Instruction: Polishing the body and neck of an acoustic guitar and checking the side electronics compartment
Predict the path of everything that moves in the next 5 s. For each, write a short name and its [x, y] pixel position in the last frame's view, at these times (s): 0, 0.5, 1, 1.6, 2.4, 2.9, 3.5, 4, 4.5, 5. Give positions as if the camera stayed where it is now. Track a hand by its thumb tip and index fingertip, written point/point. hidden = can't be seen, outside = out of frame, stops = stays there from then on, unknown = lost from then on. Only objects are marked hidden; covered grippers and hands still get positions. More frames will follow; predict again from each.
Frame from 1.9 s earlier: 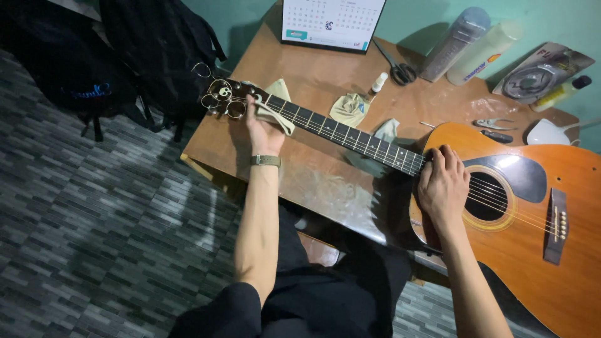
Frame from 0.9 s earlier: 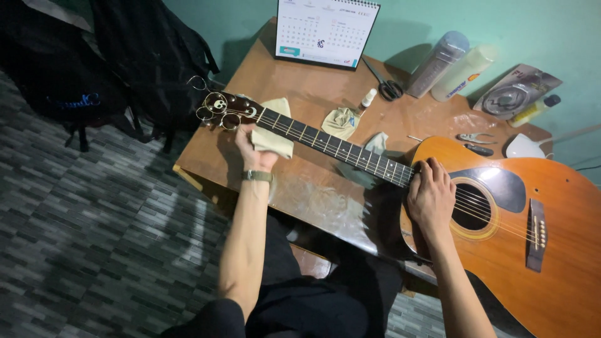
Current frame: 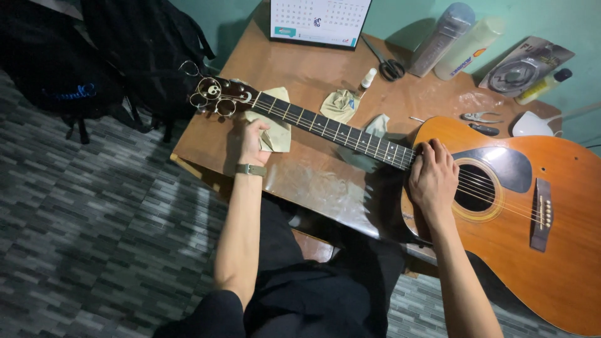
beige polishing cloth: [274, 130] [261, 137] [260, 136] [268, 139] [282, 122] [281, 127] [276, 141] [280, 139] stops
left hand: [269, 126]/[265, 116] [249, 126]/[246, 115] [239, 123]/[242, 116] [260, 128]/[252, 123] [268, 116]/[269, 110] [268, 126]/[268, 118] [254, 107]/[258, 116] [252, 108]/[256, 110] [254, 108]/[256, 113] [252, 117]/[253, 102]

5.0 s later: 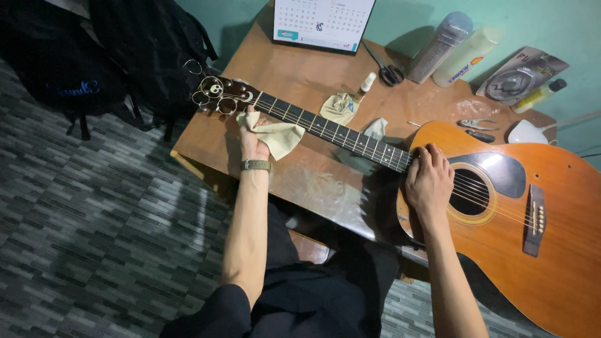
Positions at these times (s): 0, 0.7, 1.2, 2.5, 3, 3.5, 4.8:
beige polishing cloth: [277, 136] [275, 135] [275, 136] [268, 117] [275, 109] [321, 120] [370, 168]
left hand: [252, 118]/[254, 104] [250, 116]/[252, 116] [249, 118]/[253, 116] [240, 115]/[255, 98] [259, 97]/[272, 87] [303, 119]/[313, 117] [382, 176]/[382, 160]

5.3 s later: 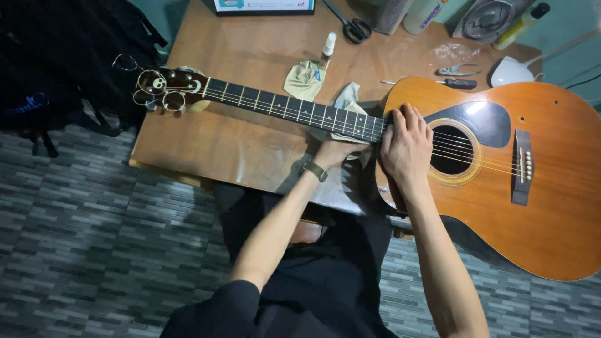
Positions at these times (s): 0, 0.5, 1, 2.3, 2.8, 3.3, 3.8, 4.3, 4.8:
beige polishing cloth: [348, 141] [352, 142] [352, 155] [353, 144] [357, 145] [354, 145] [360, 142] [362, 109] [359, 117]
left hand: [368, 146]/[361, 129] [360, 142]/[349, 144] [351, 151]/[346, 150] [364, 143]/[356, 126] [366, 148]/[361, 128] [362, 145]/[345, 119] [359, 151]/[358, 133] [347, 145]/[352, 139] [362, 148]/[360, 133]

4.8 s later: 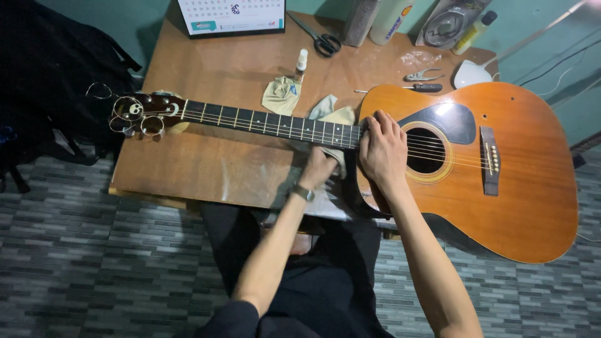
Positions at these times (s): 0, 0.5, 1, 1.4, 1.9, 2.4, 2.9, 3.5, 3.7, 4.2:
beige polishing cloth: [336, 127] [337, 153] [305, 143] [196, 122] [334, 142] [336, 150] [338, 155] [344, 155] [345, 173] [346, 162]
left hand: [342, 156]/[339, 141] [351, 149]/[338, 136] [307, 143]/[312, 139] [185, 120]/[187, 113] [338, 150]/[334, 133] [336, 158]/[334, 151] [331, 162]/[333, 161] [343, 171]/[342, 164] [343, 196]/[343, 184] [346, 185]/[348, 178]

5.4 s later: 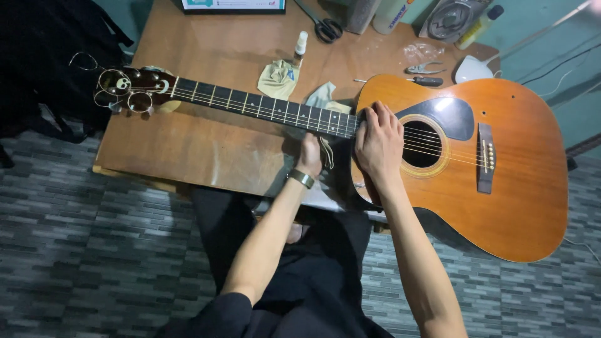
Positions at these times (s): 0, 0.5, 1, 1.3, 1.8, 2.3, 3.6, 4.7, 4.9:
beige polishing cloth: [327, 148] [366, 77] [370, 73] [377, 71] [343, 103] [319, 162] [447, 89] [527, 106] [506, 121]
left hand: [312, 133]/[319, 124] [366, 81]/[381, 69] [367, 71]/[375, 76] [382, 65]/[393, 80] [330, 115]/[331, 121] [317, 164]/[316, 158] [361, 140]/[352, 112] stops
right hand: [364, 124]/[365, 109] [363, 125]/[367, 109] [361, 123]/[365, 107] [361, 123]/[365, 106] [362, 122]/[366, 108] [371, 123]/[369, 107] [459, 88]/[464, 79] [520, 104]/[531, 91] [508, 128]/[509, 130]

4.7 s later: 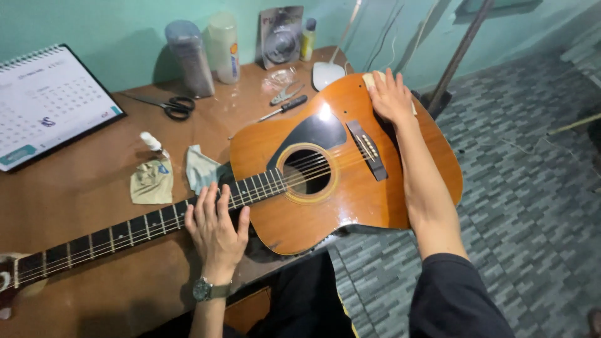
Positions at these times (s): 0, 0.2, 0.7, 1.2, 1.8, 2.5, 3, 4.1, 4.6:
beige polishing cloth: [377, 86] [367, 109] [395, 166] [418, 161] [283, 232] [305, 232] [377, 216] [342, 235] [350, 248]
left hand: [249, 207]/[227, 187] [249, 207]/[227, 187] [250, 209]/[229, 188] [244, 214]/[228, 192] [238, 213]/[227, 190] [247, 217]/[227, 191] [256, 225]/[234, 195] [308, 262]/[307, 236] [307, 260]/[295, 237]
right hand: [370, 88]/[373, 73] [372, 114]/[374, 115] [390, 175]/[387, 156] [416, 166]/[416, 149] [276, 249]/[282, 221] [304, 247]/[300, 222] [370, 233]/[377, 212] [345, 249]/[344, 236] [359, 257]/[354, 250]

